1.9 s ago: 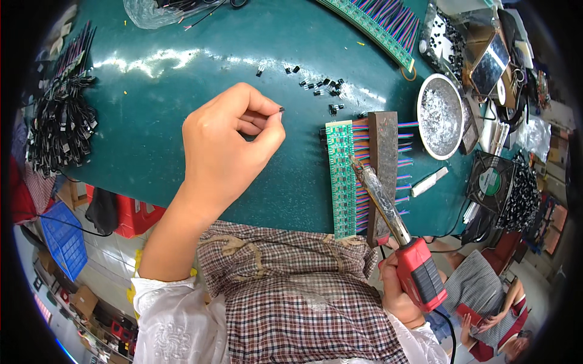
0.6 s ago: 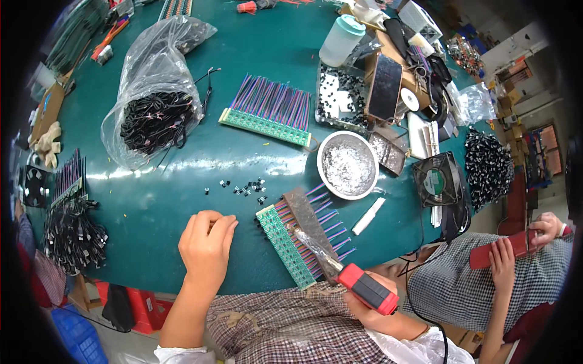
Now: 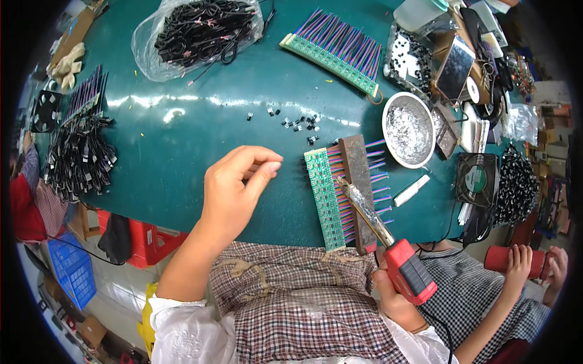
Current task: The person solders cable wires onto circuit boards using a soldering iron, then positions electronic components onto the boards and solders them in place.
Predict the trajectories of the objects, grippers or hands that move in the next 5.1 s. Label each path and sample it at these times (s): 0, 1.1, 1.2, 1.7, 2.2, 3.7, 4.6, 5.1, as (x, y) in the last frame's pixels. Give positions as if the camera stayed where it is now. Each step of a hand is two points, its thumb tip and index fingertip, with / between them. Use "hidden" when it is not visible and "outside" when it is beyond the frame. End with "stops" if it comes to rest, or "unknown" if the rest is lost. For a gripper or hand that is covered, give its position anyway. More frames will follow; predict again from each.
red soldering iron: (394, 247) (385, 256) (384, 255) (390, 257) (405, 257) (379, 261) (394, 261) (400, 260)
small black three-pin component: (281, 162) (316, 192) (316, 192) (317, 192) (316, 192) (316, 193) hidden hidden
left hand: (272, 166)/(273, 161) (303, 196)/(306, 192) (304, 196)/(306, 192) (304, 195)/(306, 191) (305, 196)/(306, 192) (302, 197)/(304, 193) (246, 120)/(243, 119) (246, 116)/(244, 115)
right hand: (368, 279)/(374, 266) (367, 279)/(368, 268) (366, 278)/(369, 268) (368, 283)/(373, 273) (376, 284)/(379, 276) (363, 276)/(372, 271) (371, 284)/(376, 274) (373, 287)/(376, 276)

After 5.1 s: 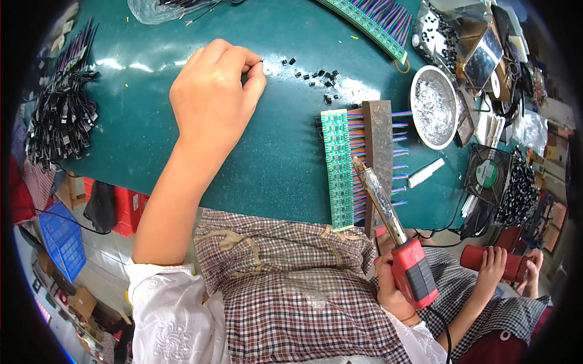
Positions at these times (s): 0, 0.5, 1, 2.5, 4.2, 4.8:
red soldering iron: (404, 246) (403, 243) (402, 246) (385, 251) (396, 255) (401, 253)
small black three-pin component: (261, 61) (266, 68) (308, 140) (327, 169) (327, 170) hidden
left hand: (252, 64)/(250, 62) (247, 71)/(250, 68) (294, 143)/(294, 139) (317, 174)/(316, 170) (311, 171)/(315, 169) (293, 77)/(293, 72)
right hand: (372, 272)/(378, 260) (371, 269)/(378, 257) (370, 272)/(377, 260) (364, 267)/(376, 258) (370, 269)/(374, 247) (372, 273)/(377, 263)

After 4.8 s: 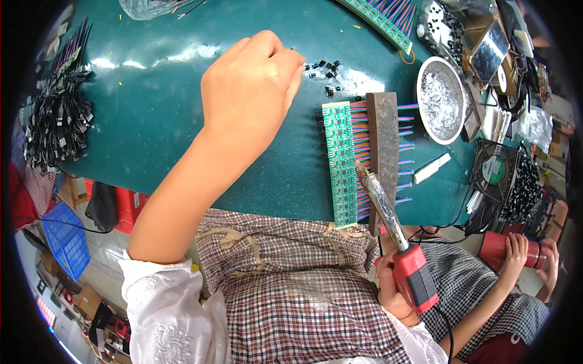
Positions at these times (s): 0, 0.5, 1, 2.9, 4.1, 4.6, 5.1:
red soldering iron: (405, 250) (407, 253) (397, 255) (401, 255) (405, 255) (395, 259) (390, 257)
small black three-pin component: (303, 64) (321, 154) (330, 175) (330, 174) hidden hidden hidden
small black three-pin component: (282, 52) (282, 52) (282, 52) (282, 52) (317, 169) (331, 183) (331, 183)
left hand: (292, 69)/(292, 64) (301, 156)/(305, 152) (318, 178)/(319, 175) (316, 174)/(317, 174) (302, 169)/(306, 162) (319, 186)/(321, 183) unknown

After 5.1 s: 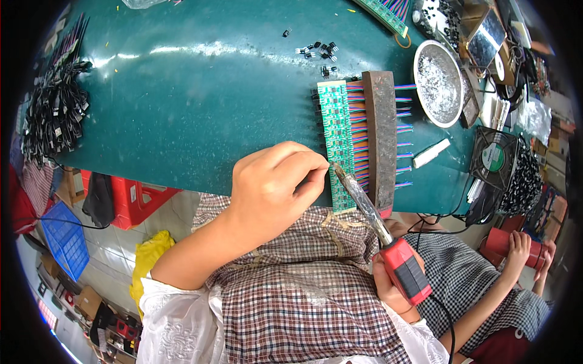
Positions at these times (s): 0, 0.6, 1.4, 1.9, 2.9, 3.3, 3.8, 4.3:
red soldering iron: (391, 245) (390, 245) (399, 247) (417, 243) (409, 246) (408, 249) (401, 251) (388, 246)
small black three-pin component: (308, 56) (308, 56) (308, 56) (308, 56) (308, 159) (326, 174) stops
right hand: (371, 261)/(383, 253) (370, 262)/(381, 255) (371, 265)/(381, 260) (379, 262)/(388, 254) (376, 269)/(384, 259) (376, 272)/(383, 262) (374, 269)/(381, 263) (370, 264)/(378, 259)

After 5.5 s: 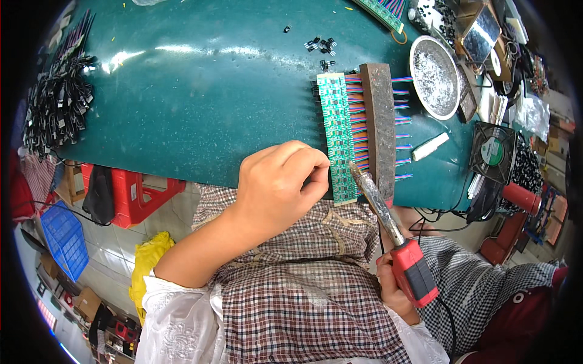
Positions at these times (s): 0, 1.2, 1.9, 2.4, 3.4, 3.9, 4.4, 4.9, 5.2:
small black three-pin component: (287, 29) (290, 119) (331, 173) (331, 173) (331, 172) (331, 172) hidden hidden hidden

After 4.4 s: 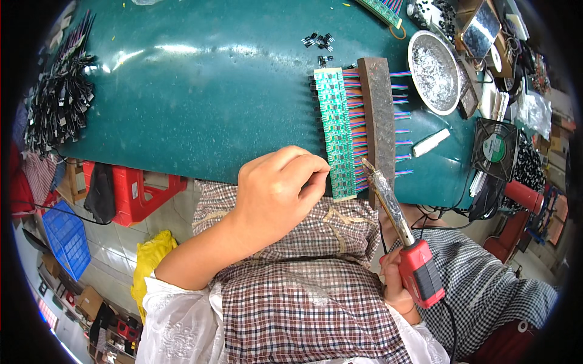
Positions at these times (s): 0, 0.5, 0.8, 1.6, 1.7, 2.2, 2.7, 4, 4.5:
red soldering iron: (411, 246) (408, 244) (408, 244) (395, 251) (393, 250) (388, 246) (397, 250) (390, 251) (416, 248)
small black three-pin component: (314, 36) (314, 36) (318, 42) (306, 152) (312, 165) (323, 177) (330, 179) stops
right hand: (379, 266)/(387, 259) (378, 268)/(386, 261) (381, 264)/(387, 258) (373, 267)/(383, 261) (372, 265)/(382, 259) (371, 262)/(379, 258) (371, 268)/(381, 262) (373, 267)/(381, 265) (386, 262)/(397, 249)

